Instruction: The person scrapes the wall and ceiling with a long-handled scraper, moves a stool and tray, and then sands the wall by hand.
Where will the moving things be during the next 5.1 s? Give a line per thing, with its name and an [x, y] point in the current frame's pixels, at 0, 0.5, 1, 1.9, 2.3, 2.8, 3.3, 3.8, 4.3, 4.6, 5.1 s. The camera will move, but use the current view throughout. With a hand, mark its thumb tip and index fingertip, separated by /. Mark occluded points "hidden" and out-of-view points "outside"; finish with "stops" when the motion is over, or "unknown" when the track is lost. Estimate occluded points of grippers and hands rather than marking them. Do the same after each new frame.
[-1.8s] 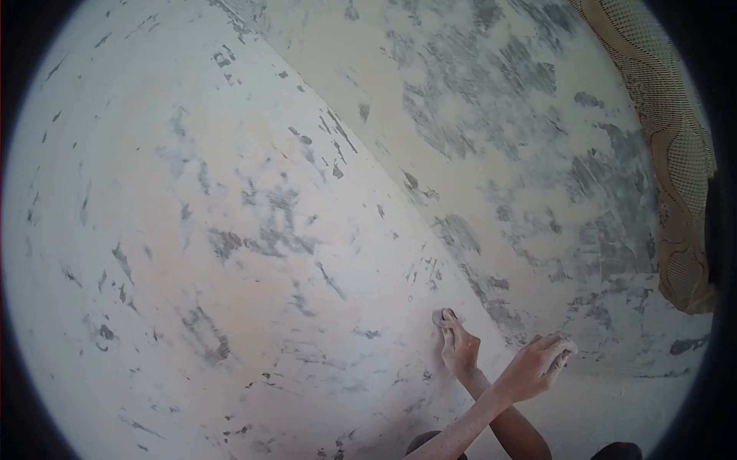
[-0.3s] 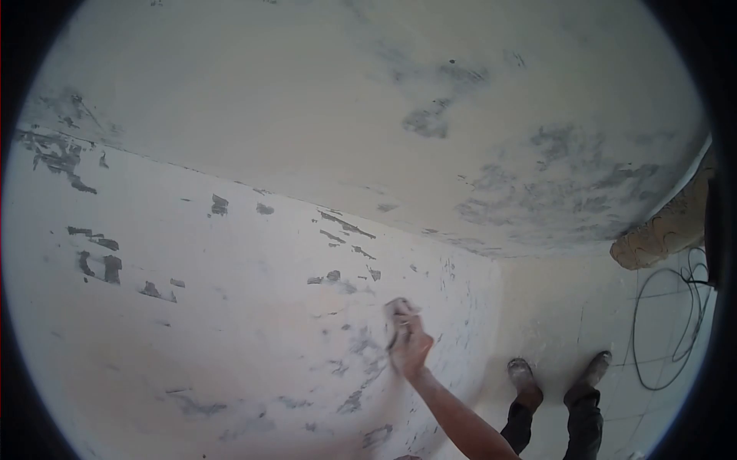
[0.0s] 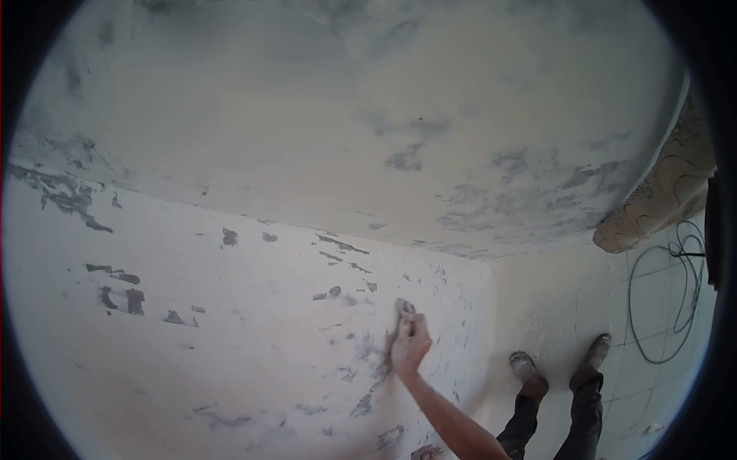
folded gray sandpaper: [403, 308] hidden hidden [64, 385] [199, 274] hidden hidden hidden hidden hidden hidden

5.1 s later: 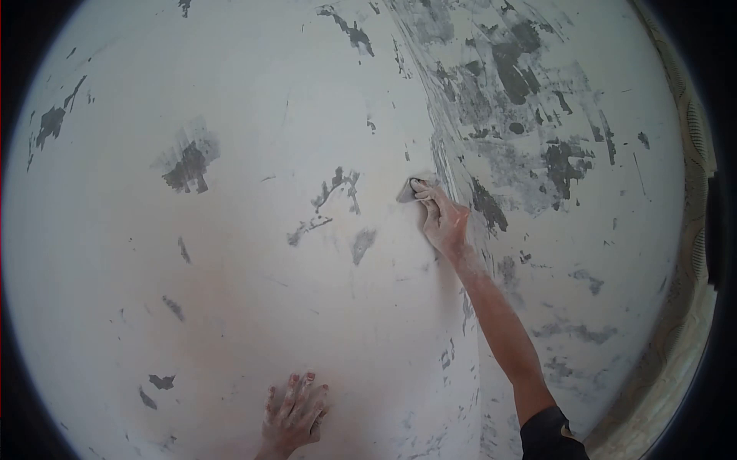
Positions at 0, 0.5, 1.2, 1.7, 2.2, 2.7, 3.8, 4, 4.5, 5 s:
folded gray sandpaper: [415, 189] [398, 212] [389, 313] [539, 387] [552, 398] [567, 411] [516, 180] [549, 166] [557, 37] [510, 89]
left hand: [321, 409]/[321, 389] [319, 409]/[322, 390] [335, 388]/[330, 356] [402, 279]/[393, 234] [418, 233]/[407, 188] [431, 169]/[410, 131] [430, 166]/[411, 130] [429, 178]/[415, 140] [454, 238]/[439, 200] [486, 237]/[465, 207]
right hand: [423, 216]/[414, 203] [408, 233]/[402, 228] [412, 321]/[401, 317] [532, 386]/[531, 390] [541, 406]/[535, 413] [567, 406]/[559, 414] [506, 179]/[505, 162] [538, 162]/[536, 143] [567, 41]/[551, 23] [521, 97]/[503, 92]

